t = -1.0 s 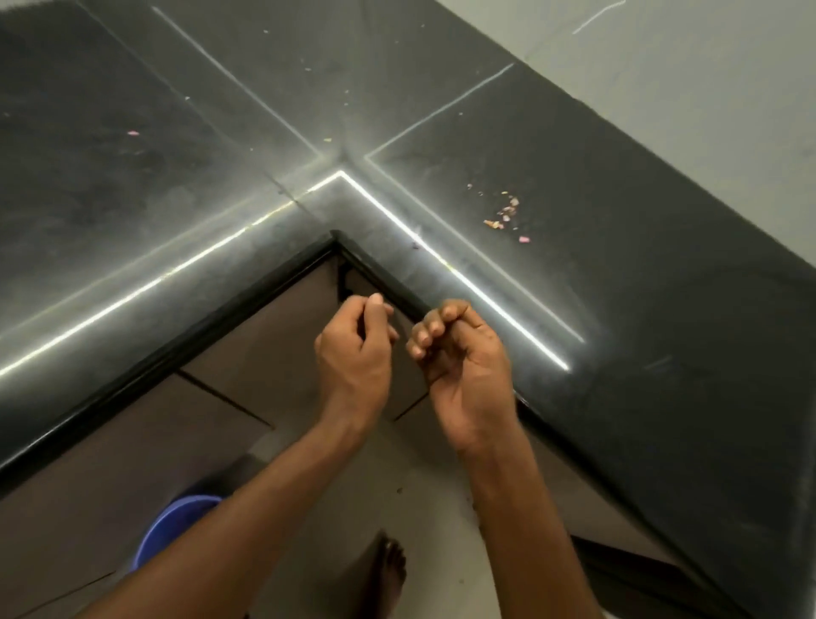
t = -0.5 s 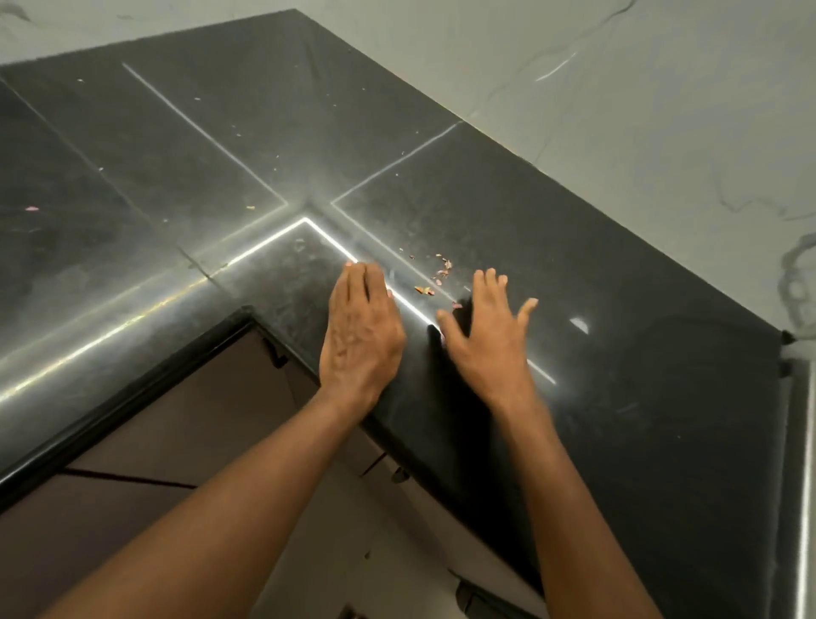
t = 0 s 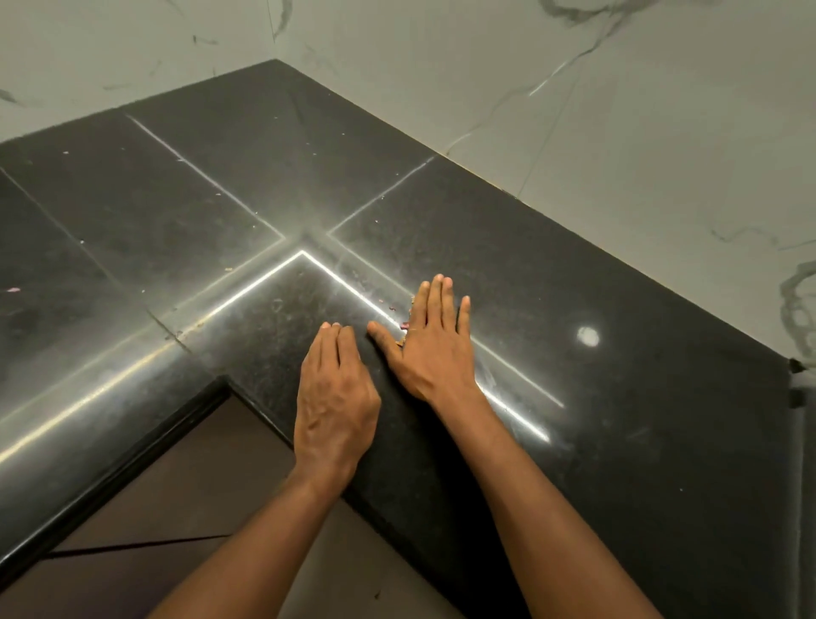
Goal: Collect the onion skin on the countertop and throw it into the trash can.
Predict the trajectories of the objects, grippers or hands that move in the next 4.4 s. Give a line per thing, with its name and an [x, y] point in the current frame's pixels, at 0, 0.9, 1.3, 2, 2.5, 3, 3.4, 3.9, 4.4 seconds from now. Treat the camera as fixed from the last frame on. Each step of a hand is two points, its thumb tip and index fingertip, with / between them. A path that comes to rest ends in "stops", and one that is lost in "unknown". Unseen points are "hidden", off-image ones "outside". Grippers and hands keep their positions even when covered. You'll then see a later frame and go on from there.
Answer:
pink onion skin scraps: [404, 332] [399, 340] [397, 344] [385, 331] hidden hidden hidden [157, 580] hidden
left hand: [347, 361]/[342, 336] [351, 360]/[345, 338] [350, 364]/[347, 339] [346, 365]/[345, 337] [343, 362]/[346, 343] [321, 362]/[332, 335] [254, 450]/[259, 416] [161, 535]/[218, 528] outside
right hand: [375, 322]/[431, 281] [378, 361]/[376, 329] [406, 368]/[430, 337] [403, 330]/[390, 315] [386, 372]/[378, 372] [381, 329]/[371, 340] [363, 395]/[355, 392] [148, 596]/[153, 572] outside

